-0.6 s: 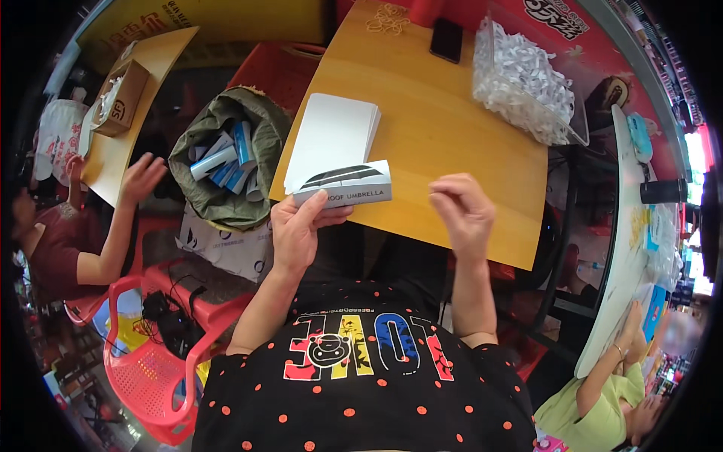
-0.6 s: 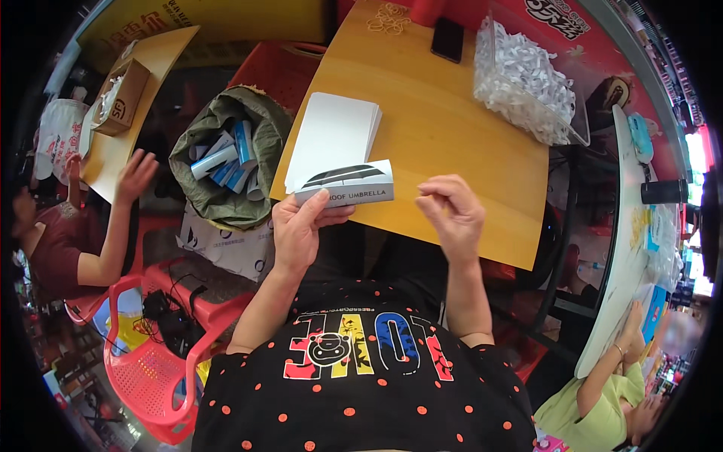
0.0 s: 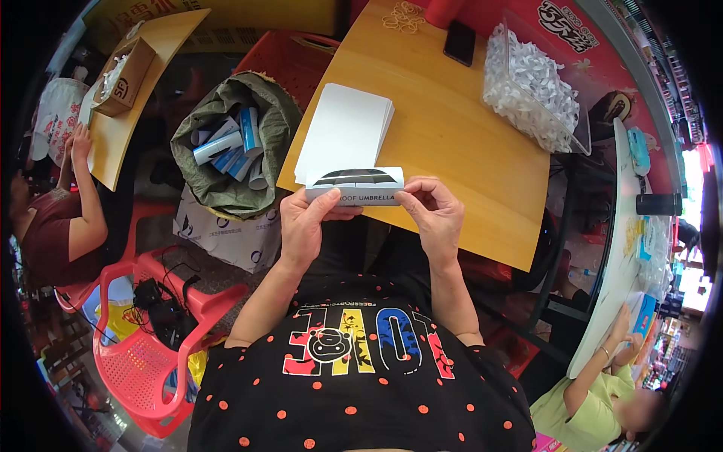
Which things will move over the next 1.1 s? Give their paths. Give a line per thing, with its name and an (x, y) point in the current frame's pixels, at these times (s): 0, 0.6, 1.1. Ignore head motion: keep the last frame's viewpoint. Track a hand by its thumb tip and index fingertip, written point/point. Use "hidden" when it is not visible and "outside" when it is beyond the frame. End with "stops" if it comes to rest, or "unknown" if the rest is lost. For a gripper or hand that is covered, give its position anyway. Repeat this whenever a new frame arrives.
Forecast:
left hand: (334, 191)/(346, 187) (336, 200)/(348, 196) (355, 205)/(360, 197)
right hand: (400, 194)/(405, 194) (401, 197)/(403, 191) (384, 201)/(385, 190)

